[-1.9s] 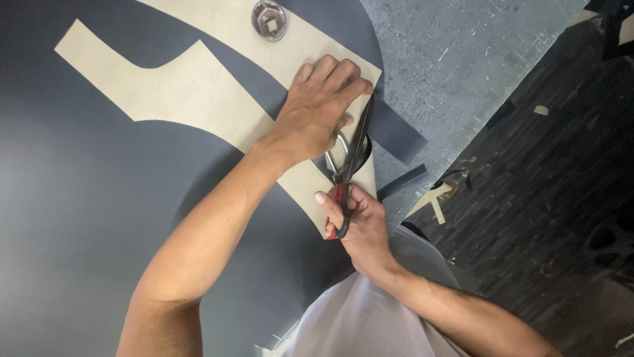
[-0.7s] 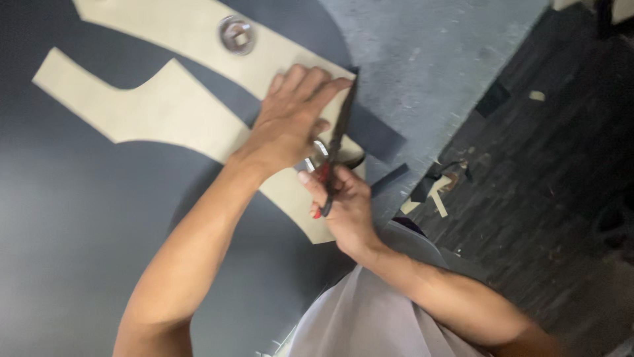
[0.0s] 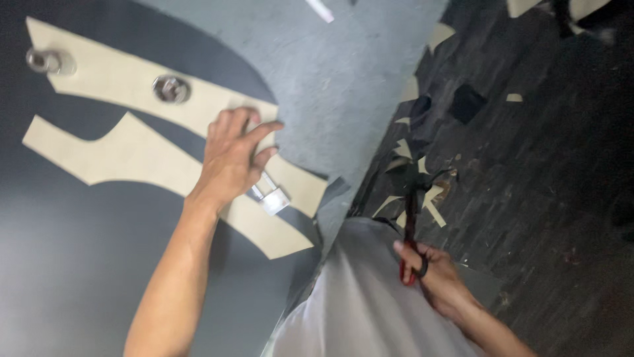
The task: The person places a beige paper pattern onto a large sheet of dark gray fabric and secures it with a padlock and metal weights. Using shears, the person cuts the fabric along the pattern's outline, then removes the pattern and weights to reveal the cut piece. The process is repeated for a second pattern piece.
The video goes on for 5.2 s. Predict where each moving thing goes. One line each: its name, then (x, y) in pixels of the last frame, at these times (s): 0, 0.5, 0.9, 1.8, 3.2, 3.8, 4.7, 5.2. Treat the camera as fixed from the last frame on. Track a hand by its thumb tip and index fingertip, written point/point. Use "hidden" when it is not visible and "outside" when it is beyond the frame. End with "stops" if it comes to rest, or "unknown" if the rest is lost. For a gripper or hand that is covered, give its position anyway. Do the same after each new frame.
red and black handled shears: (411, 223) (449, 167) (388, 123) (335, 112) (305, 102) (277, 93) (243, 80) (221, 75)
short hex socket weight: (171, 89) (171, 89) (171, 89) (171, 89) (179, 80) (204, 100) (203, 105) (201, 106)
left hand: (272, 153)/(280, 128) (284, 142)/(279, 120) (259, 140)/(250, 123) (264, 139)/(258, 124) (217, 108)/(149, 66) (225, 107)/(182, 90) (221, 109)/(182, 96) (218, 109)/(178, 98)
right hand: (397, 246)/(401, 257) (424, 200)/(428, 203) (407, 159)/(411, 148) (362, 150)/(361, 136) (328, 141)/(331, 125) (298, 130)/(302, 116) (265, 118)/(273, 105) (242, 113)/(251, 102)

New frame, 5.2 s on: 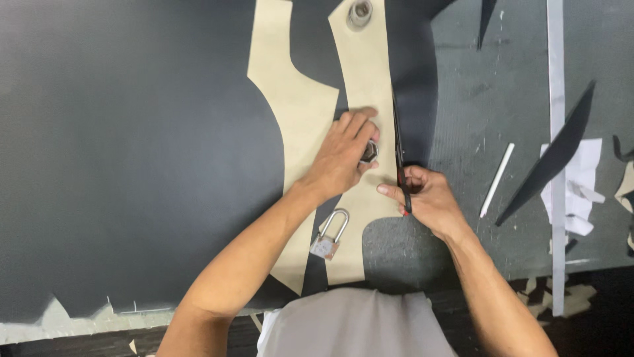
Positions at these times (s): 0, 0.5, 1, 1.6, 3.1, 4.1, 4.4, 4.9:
red and black handled shears: (400, 156) (398, 141) (399, 142) (398, 138) (396, 92) (391, 57) (389, 50) (422, 33)
short hex socket weight: (369, 151) (368, 152) (367, 151) (367, 151) (360, 140) stops
left hand: (373, 167)/(374, 140) (371, 165)/(374, 139) (371, 166)/(374, 139) (375, 171)/(376, 137) (375, 16)/outside (375, 13)/outside (372, 15)/outside (375, 21)/(367, 11)
right hand: (380, 188)/(389, 186) (378, 176)/(385, 174) (379, 176)/(385, 174) (378, 169)/(385, 167) (375, 130)/(383, 132) (368, 93)/(378, 95) (368, 86)/(378, 87) (440, 62)/(425, 71)

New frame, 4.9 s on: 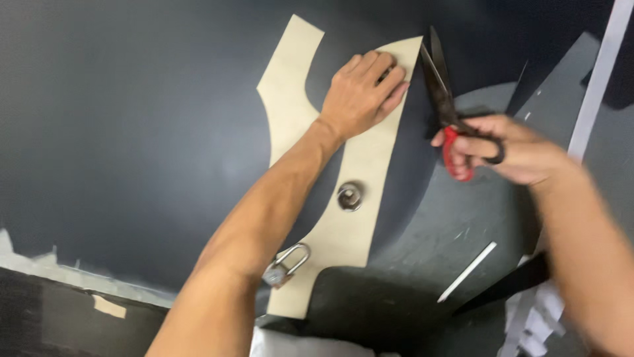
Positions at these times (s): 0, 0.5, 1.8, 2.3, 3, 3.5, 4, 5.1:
red and black handled shears: (448, 111) (496, 32) (457, 41) (440, 36) (429, 29) (534, 154) (524, 292) (438, 278)
left hand: (404, 85)/(399, 74) (399, 91)/(391, 87) (393, 90)/(392, 89) (396, 92)/(391, 91) (391, 92)/(391, 87) (397, 74)/(395, 59) (383, 42)/(407, 9) (338, 224)/(327, 198)
right hand: (454, 146)/(439, 147) (543, 66)/(522, 49) (509, 62)/(487, 49) (494, 53)/(478, 40) (482, 44)/(465, 31) (553, 197)/(544, 174) (509, 333)/(511, 311) (422, 309)/(422, 291)

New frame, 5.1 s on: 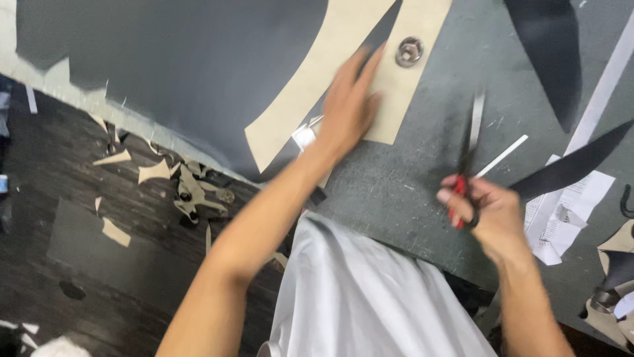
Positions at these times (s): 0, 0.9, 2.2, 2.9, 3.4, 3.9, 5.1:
red and black handled shears: (466, 169) (429, 173) (416, 218) (296, 236) (296, 232) (295, 227) (300, 201)
silver padlock: (307, 134) (316, 130) (391, 123) stops
left hand: (379, 100)/(379, 54) (320, 155)/(316, 122) (313, 187)/(304, 148) (286, 180)/(291, 173) (298, 160)/(317, 169) (303, 159)/(318, 170) (312, 138)/(334, 157)
right hand: (444, 197)/(445, 186) (413, 222)/(409, 203) (396, 250)/(401, 239) (266, 267)/(279, 253) (262, 256)/(279, 246) (260, 252)/(276, 243) (267, 224)/(280, 219)

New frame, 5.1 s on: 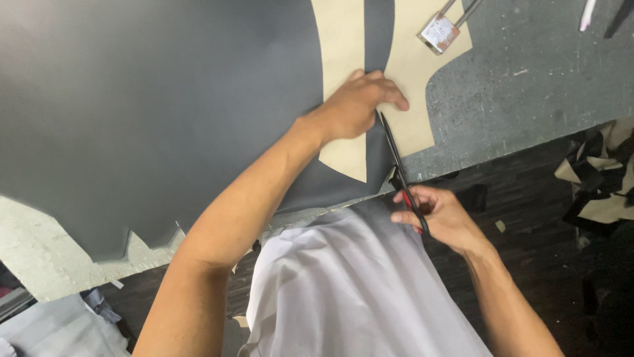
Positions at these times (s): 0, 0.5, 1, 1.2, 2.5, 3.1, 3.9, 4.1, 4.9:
red and black handled shears: (401, 177) (396, 167) (400, 174) (400, 203) (350, 151) (353, 141) (373, 121) (376, 117) (388, 92)
left hand: (366, 113)/(403, 111) (378, 95)/(405, 100) (399, 119)/(407, 110) (409, 142)/(406, 115) (411, 144)/(415, 116) (410, 147)/(414, 115) (418, 137)/(416, 116) (427, 130)/(423, 115) (437, 119)/(433, 107)
right hand: (393, 220)/(397, 207) (386, 204)/(390, 193) (384, 200)/(389, 193) (381, 203)/(386, 200) (320, 185)/(323, 186) (322, 167)/(329, 174) (358, 153)/(358, 147) (358, 151)/(361, 150) (366, 129)/(376, 130)

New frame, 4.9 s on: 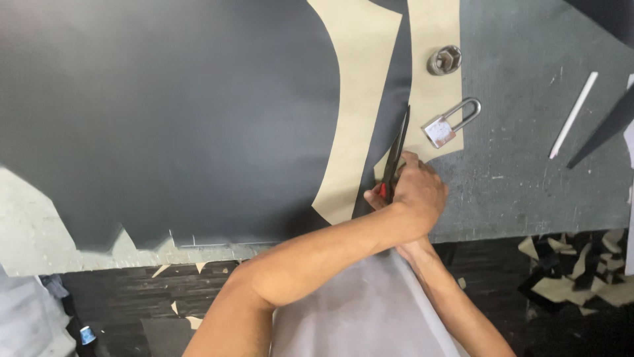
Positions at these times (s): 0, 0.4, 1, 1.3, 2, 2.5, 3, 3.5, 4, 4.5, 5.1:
red and black handled shears: (391, 167) (398, 151) (404, 139) (408, 133) (414, 116) (417, 98) (420, 86) (419, 75) (420, 61) (423, 43) (420, 18)
left hand: (428, 199)/(426, 187) (462, 107)/(479, 72) (465, 88)/(455, 55) (467, 84)/(456, 46) (465, 87)/(456, 49) (472, 81)/(465, 55) (476, 70)/(464, 50) (477, 67)/(463, 47) (494, 46)/(472, 39) outside outside
right hand: (366, 193)/(375, 195) (383, 204)/(390, 184) (392, 189)/(395, 175) (399, 183)/(403, 172) (407, 165)/(406, 153) (411, 140)/(412, 134) (421, 126)/(418, 120) (418, 117)/(420, 108) (416, 101)/(414, 91) (428, 99)/(433, 99) (439, 76)/(435, 70)

